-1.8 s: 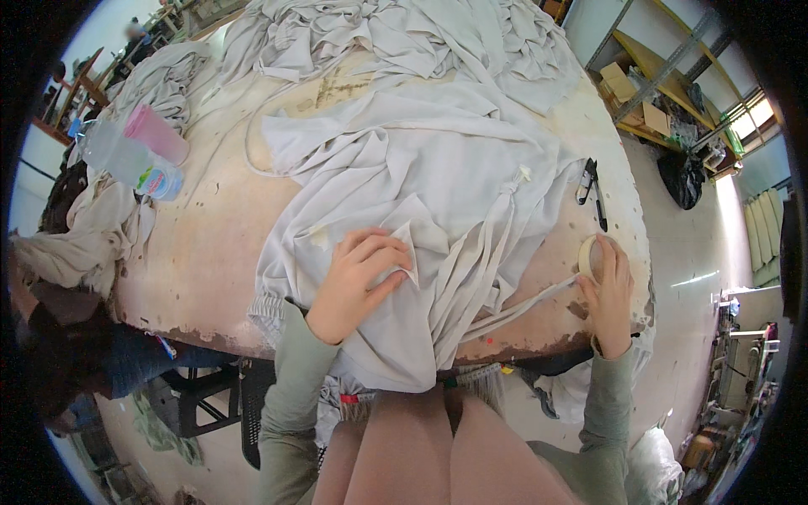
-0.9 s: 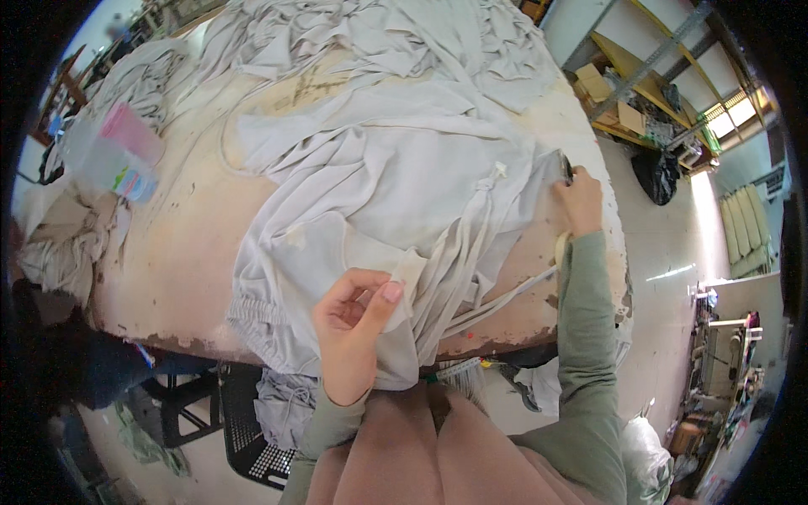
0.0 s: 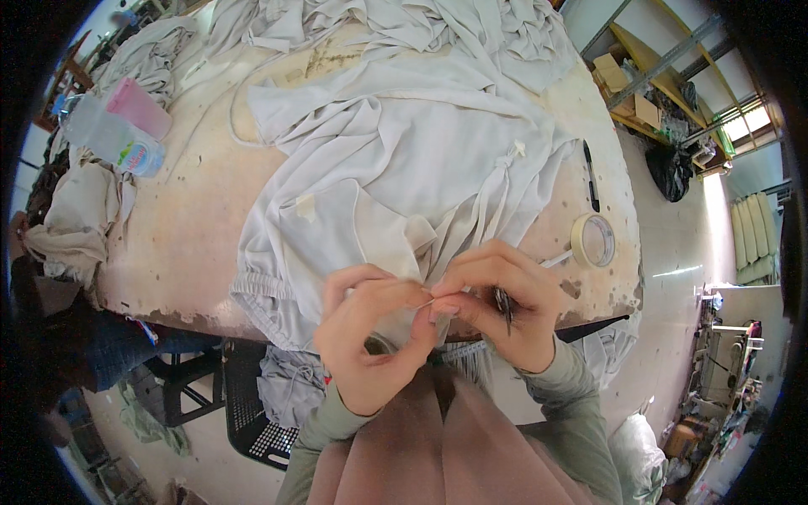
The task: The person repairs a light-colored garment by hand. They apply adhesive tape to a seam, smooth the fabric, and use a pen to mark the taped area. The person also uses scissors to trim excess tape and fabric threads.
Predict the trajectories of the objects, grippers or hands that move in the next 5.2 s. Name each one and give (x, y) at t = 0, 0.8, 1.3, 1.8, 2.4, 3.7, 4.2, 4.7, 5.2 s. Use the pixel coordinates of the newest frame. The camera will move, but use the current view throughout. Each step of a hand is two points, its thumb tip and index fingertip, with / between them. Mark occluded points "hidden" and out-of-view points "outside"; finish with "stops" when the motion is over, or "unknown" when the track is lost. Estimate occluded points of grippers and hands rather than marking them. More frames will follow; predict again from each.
black thread snips: (504, 304) (490, 299) (480, 312) (476, 309) (474, 314) (470, 309) (492, 295) (491, 272) (496, 268)
left hand: (421, 308)/(421, 287) (421, 302)/(421, 282) (423, 317)/(422, 303) (426, 318)/(423, 303) (421, 313)/(422, 299) (415, 311)/(421, 294) (424, 307)/(425, 287) (432, 290)/(433, 280) (439, 288)/(437, 273)
right hand: (440, 308)/(441, 283) (466, 316)/(462, 280) (461, 330)/(463, 291) (461, 329)/(460, 293) (457, 327)/(452, 297) (452, 324)/(452, 293) (463, 309)/(463, 282) (454, 274)/(452, 262) (454, 266)/(451, 258)

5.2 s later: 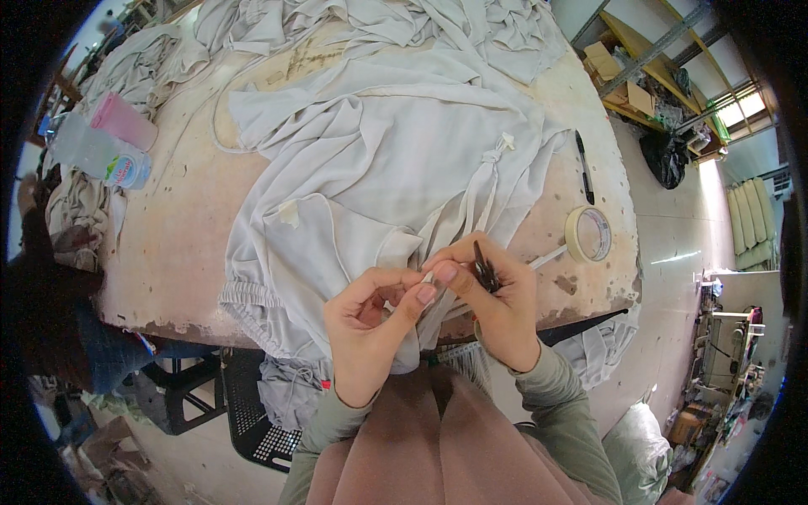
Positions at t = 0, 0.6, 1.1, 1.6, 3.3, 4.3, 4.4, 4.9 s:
light grey garment: (385, 193) (381, 194) (381, 191) (381, 193) (380, 200) (405, 185) (405, 187) (384, 190)
black thread snips: (485, 270) (450, 289) (446, 293) (445, 296) (448, 306) (605, 188) (603, 185) (621, 204)
left hand: (426, 292)/(422, 277) (413, 296)/(410, 283) (413, 300)/(409, 290) (414, 301)/(408, 296) (411, 308)/(405, 303) (386, 312)/(399, 277) (355, 296)/(364, 268) (328, 263)/(298, 231)
right hand: (439, 270)/(437, 261) (443, 301)/(451, 275) (438, 306)/(446, 285) (437, 309)/(442, 288) (435, 311)/(440, 299) (597, 198)/(606, 189) (597, 192)/(607, 184) (543, 183)/(545, 166)

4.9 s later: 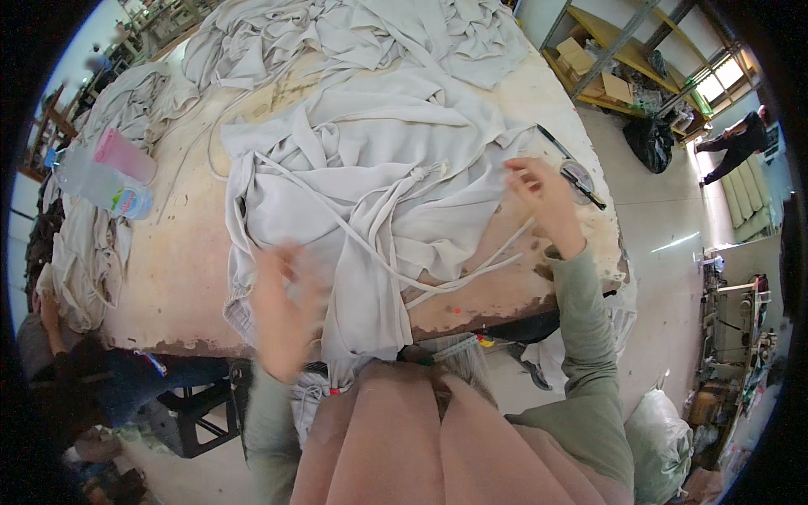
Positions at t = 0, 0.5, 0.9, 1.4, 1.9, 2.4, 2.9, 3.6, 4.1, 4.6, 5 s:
light grey garment: (360, 202) (344, 216) (345, 216) (361, 172) (368, 217) (362, 225) (347, 226) (367, 210) (380, 184) (339, 181) (367, 191)
left hand: (317, 271)/(288, 244) (232, 324)/(223, 302) (186, 250)/(188, 238) (440, 185)/(448, 186) (310, 219)/(311, 216) (258, 252)/(256, 234) (273, 228)/(277, 208) (292, 133)/(287, 106) (310, 102)/(311, 104) (177, 99)/(184, 92) (340, 172)/(340, 150)
right hand: (511, 180)/(512, 164) (486, 195)/(476, 177) (527, 186)/(527, 176) (500, 214)/(494, 205) (627, 201)/(622, 204) (582, 204)/(581, 197) (388, 249)/(385, 235) (472, 179)/(469, 181) (497, 166)/(495, 165) (493, 162)/(494, 161) (406, 171)/(403, 157)

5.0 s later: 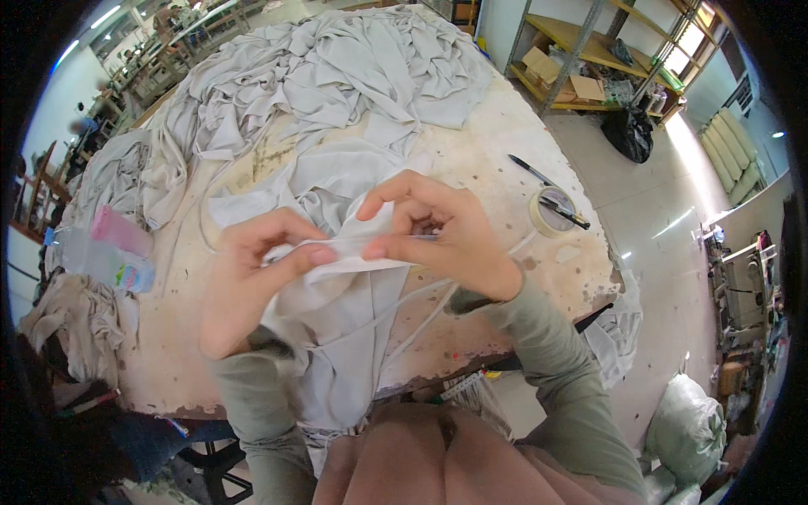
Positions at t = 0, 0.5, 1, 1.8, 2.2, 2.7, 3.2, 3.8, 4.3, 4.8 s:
light grey garment: (347, 271) (312, 281) (288, 242) (324, 263) (371, 319) (359, 228) (341, 243) (330, 267) (315, 270) (355, 265)
black thread snips: (563, 211) (563, 211) (563, 211) (563, 211) (563, 211) (563, 211) (545, 183) stops
roll of masking tape: (552, 211) (552, 211) (552, 211) (552, 211) (552, 211) (552, 211) (538, 182) stops
left hand: (319, 258)/(316, 235) (131, 274)/(142, 275) (360, 295)/(349, 259) (392, 342)/(366, 304) (216, 446)/(215, 437) (144, 247)/(116, 213) (244, 306)/(228, 279) (164, 318)/(166, 300) (201, 300)/(156, 289) (213, 344)/(202, 328)
right hand: (379, 247)/(376, 232) (410, 225)/(403, 221) (398, 293)/(377, 216) (565, 103)/(547, 100) (735, 152)/(719, 137) (576, 60)/(567, 43) (534, 206)/(545, 174) (498, 191)/(509, 203) (441, 256)/(449, 198) (520, 240)/(529, 246)

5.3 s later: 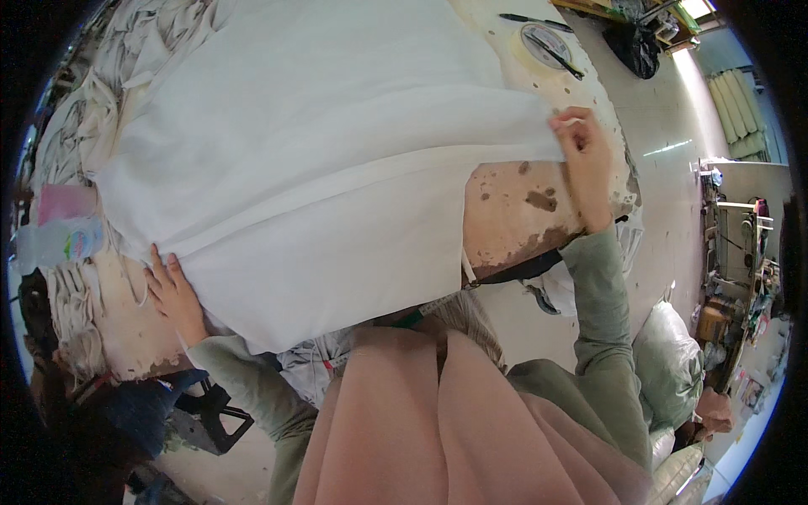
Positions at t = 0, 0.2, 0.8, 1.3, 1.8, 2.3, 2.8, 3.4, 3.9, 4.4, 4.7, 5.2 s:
light grey garment: (316, 164) (322, 176) (351, 172) (330, 203) (351, 158) (288, 144) (264, 150) (325, 195) (292, 192) (253, 196) (256, 194) (230, 194)
left hand: (171, 258)/(151, 246) (165, 259)/(148, 247) (157, 269)/(147, 255) (161, 253)/(145, 241) (458, 207)/(438, 150) (408, 65)/(398, 29) (386, 14)/outside (147, 314)/(135, 293) (200, 280)/(172, 265) (176, 334)/(166, 314) (239, 295)/(220, 272) (200, 311)/(195, 320)
right hand: (559, 119)/(563, 118) (543, 127)/(549, 122) (557, 134)/(557, 127) (579, 130)/(566, 131) (494, 178)/(515, 120) (535, 170)/(537, 156) (495, 218)/(507, 176) (595, 146)/(591, 134) (505, 151)/(513, 101) (569, 129)/(575, 89) (515, 173)/(517, 141) (534, 206)/(537, 196)

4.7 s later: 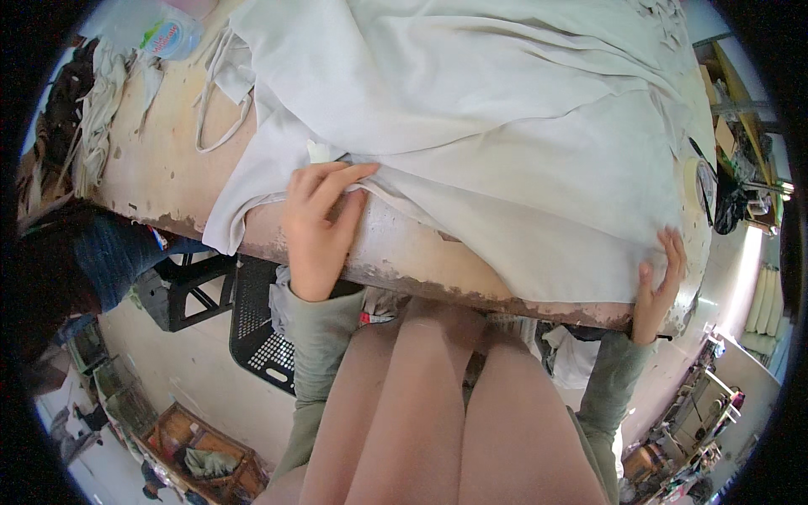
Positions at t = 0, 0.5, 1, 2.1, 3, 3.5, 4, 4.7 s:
light grey garment: (454, 120) (462, 102) (483, 109) (495, 119) (533, 151) (526, 168) (576, 173) (501, 148)
left hand: (352, 201)/(354, 164) (306, 191)/(298, 198) (270, 130)/(267, 102) (248, 40)/(262, 32) (172, 50)/(174, 44) (352, 48)/(356, 47) (148, 252)/(137, 220) (165, 211)/(171, 193)
right hand: (645, 262)/(660, 241) (649, 296)/(664, 293) (648, 225)/(657, 193) (720, 255)/(727, 252) (729, 295)/(731, 285) (721, 296)/(722, 286) (724, 378)/(730, 366) (639, 147)/(647, 147)

